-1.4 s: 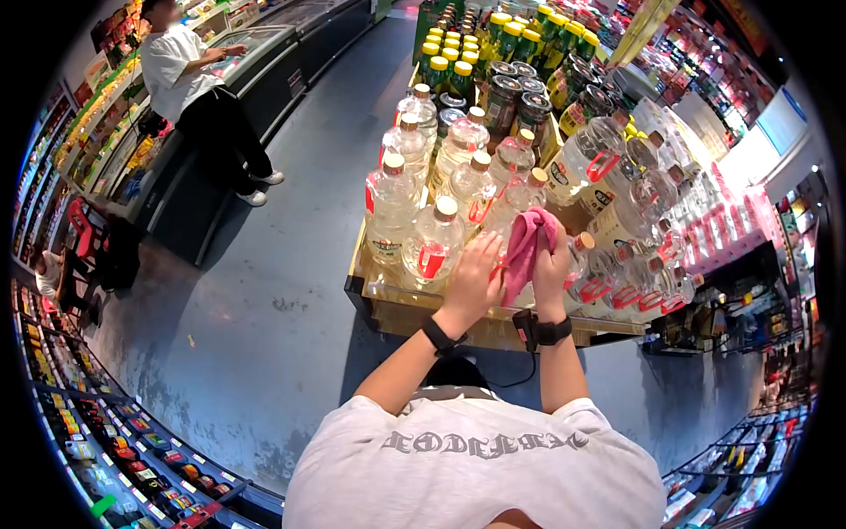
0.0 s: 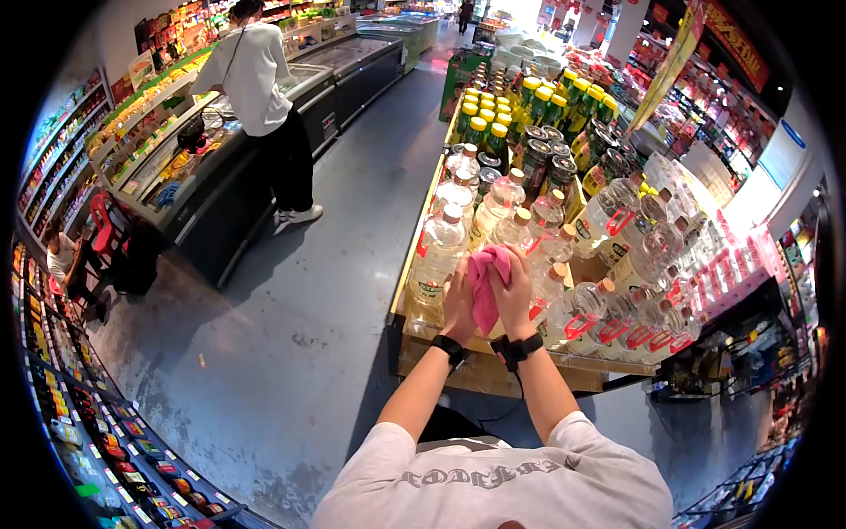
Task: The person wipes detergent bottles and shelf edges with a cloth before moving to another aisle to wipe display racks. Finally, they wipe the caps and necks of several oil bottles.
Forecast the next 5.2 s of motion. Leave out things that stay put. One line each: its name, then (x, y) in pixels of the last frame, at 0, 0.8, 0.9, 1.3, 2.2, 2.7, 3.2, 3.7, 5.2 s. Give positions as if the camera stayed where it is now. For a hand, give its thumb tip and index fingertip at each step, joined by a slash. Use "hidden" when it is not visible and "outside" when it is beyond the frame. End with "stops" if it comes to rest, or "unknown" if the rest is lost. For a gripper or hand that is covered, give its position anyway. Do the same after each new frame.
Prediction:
pink cloth: (486, 282) (493, 265) (495, 269) (493, 269) (491, 274) (499, 277) (491, 333) (555, 261) (504, 297)
left hand: (487, 284)/(473, 254) (492, 295)/(474, 254) (490, 294)/(472, 256) (491, 296)/(475, 255) (488, 300)/(475, 260) (488, 297)/(475, 253) (492, 297)/(477, 252) (491, 297)/(476, 253) (488, 304)/(476, 252)
right hand: (493, 264)/(500, 245) (499, 243)/(494, 228) (501, 250)/(497, 233) (501, 255)/(497, 237) (498, 262)/(495, 243) (510, 261)/(511, 247) (504, 327)/(511, 314) (555, 264)/(566, 251) (497, 302)/(506, 293)

